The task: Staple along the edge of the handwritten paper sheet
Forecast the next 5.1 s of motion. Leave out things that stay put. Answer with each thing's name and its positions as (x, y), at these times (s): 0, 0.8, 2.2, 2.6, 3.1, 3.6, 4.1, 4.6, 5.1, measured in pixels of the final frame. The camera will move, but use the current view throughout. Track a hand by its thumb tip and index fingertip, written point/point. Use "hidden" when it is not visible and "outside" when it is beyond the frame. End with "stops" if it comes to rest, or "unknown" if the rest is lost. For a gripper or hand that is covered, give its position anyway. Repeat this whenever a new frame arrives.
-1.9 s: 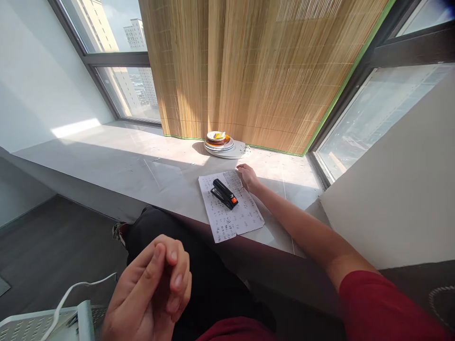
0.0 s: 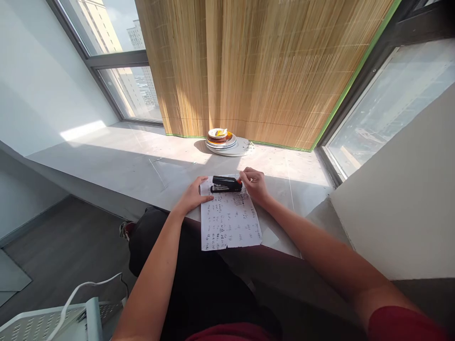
left hand: (215, 197)/(209, 180) (215, 195)/(208, 178) (212, 191)/(212, 200) (217, 200)/(208, 213) (193, 161)/(194, 165) (195, 172)/(198, 170) (195, 174)/(200, 171) (195, 176)/(199, 177) (204, 171)/(198, 172)
right hand: (241, 172)/(239, 184) (230, 178)/(230, 176) (219, 188)/(215, 175) (217, 203)/(205, 202) (252, 174)/(249, 176) (233, 178)/(229, 177) (228, 185)/(217, 182) (227, 184)/(218, 182) (227, 185)/(219, 178)

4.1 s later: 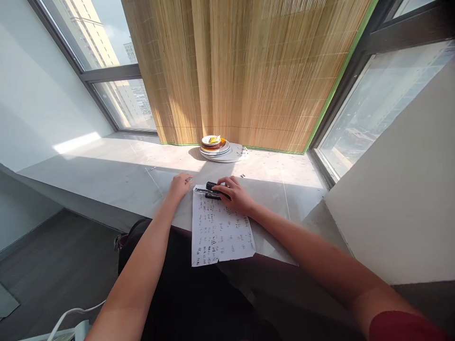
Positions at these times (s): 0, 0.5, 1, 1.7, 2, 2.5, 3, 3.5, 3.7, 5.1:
black stapler with orange button: (218, 190) (218, 191) (218, 191) (219, 190) (219, 190) (218, 190) (223, 191) (218, 191) (215, 195) (254, 197)
handwritten paper sheet: (222, 225) (222, 225) (222, 225) (222, 225) (222, 225) (222, 225) (222, 225) (222, 225) (222, 225) (207, 213)
left hand: (189, 182)/(194, 179) (189, 185)/(193, 185) (197, 179)/(192, 181) (205, 189)/(201, 188) (205, 191)/(204, 186) (200, 192)/(202, 190) (201, 193)/(202, 194) (207, 190)/(202, 186) (206, 191)/(205, 184) (222, 211)/(229, 204)
right hand: (221, 193)/(210, 190) (221, 192)/(211, 189) (220, 192)/(212, 186) (220, 192)/(212, 186) (220, 192)/(212, 186) (219, 194)/(213, 186) (222, 196)/(218, 187) (217, 198)/(214, 188) (216, 201)/(213, 193) (256, 199)/(248, 196)

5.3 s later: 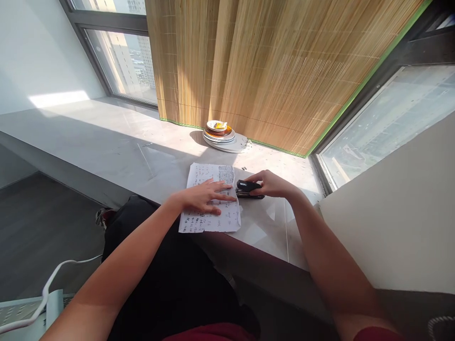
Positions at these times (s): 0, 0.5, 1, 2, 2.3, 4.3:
black stapler with orange button: (250, 189) (240, 188) (235, 188) (231, 188) (241, 186) (221, 200)
handwritten paper sheet: (211, 198) (211, 198) (210, 198) (210, 197) (212, 197) (247, 210)
right hand: (251, 193)/(242, 187) (239, 190)/(227, 180) (236, 190)/(223, 184) (233, 194)/(227, 192) (241, 196)/(239, 190) (238, 180)/(240, 172)

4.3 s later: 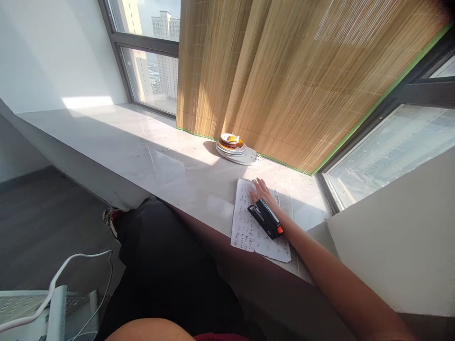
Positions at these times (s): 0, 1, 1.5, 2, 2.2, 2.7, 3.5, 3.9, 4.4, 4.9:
black stapler with orange button: (266, 218) (266, 218) (266, 218) (266, 218) (266, 218) (240, 196) (239, 194) (239, 194) (243, 188) (240, 191)
handwritten paper sheet: (259, 220) (206, 194) (229, 209) (238, 210) (238, 210) (233, 209) (233, 209) (233, 209) (235, 213) (235, 213)
right hand: (249, 191)/(250, 183) (201, 174)/(204, 164) (220, 185)/(222, 175) (229, 183)/(227, 178) (244, 182)/(241, 190) (243, 198)/(240, 189) (262, 192)/(269, 202) (257, 189)/(256, 198) (249, 195)/(244, 191) (245, 199)/(236, 198)

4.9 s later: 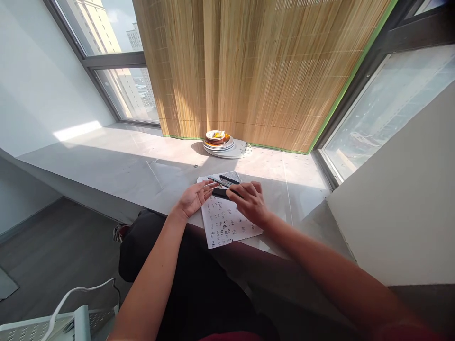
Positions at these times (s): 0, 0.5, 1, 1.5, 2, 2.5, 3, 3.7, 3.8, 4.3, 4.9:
black stapler with orange button: (229, 188) (230, 185) (231, 190) (232, 190) (232, 190) (232, 190) (231, 189) (231, 190) (232, 190) (231, 190) (236, 194)
left hand: (206, 181)/(213, 181) (206, 184)/(213, 182) (216, 187)/(216, 187) (224, 200)/(221, 202) (200, 161)/(204, 160) (192, 172)/(198, 171) (194, 169)/(199, 167) (216, 189)/(216, 187) (216, 191)/(217, 188) (217, 193)/(217, 190) (223, 197)/(221, 191)
right hand: (234, 195)/(224, 196) (239, 189)/(231, 188) (228, 191)/(230, 181) (224, 204)/(219, 206) (256, 182)/(255, 184) (255, 180)/(252, 175) (227, 197)/(223, 180) (230, 194)/(226, 181) (230, 194)/(226, 181) (230, 194)/(226, 183) (236, 196)/(230, 186)

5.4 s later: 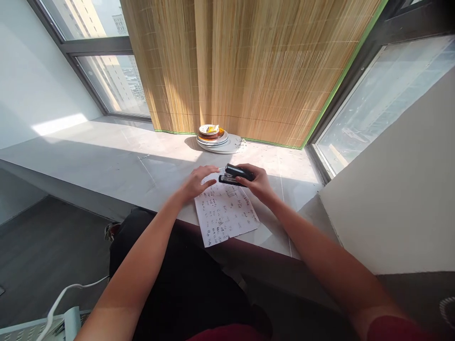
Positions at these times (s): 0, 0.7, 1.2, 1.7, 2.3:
black stapler with orange button: (238, 175) (245, 185) (243, 185) (236, 187) (235, 189)
handwritten paper sheet: (225, 208) (207, 201) stops
left hand: (218, 184)/(220, 175) (220, 197)/(227, 190) (223, 204)/(237, 200) (225, 206)/(238, 201) (225, 206)/(238, 202)
right hand: (236, 179)/(235, 170) (244, 189)/(239, 182) (242, 188)/(236, 181) (237, 189)/(226, 183) (238, 190)/(225, 185)

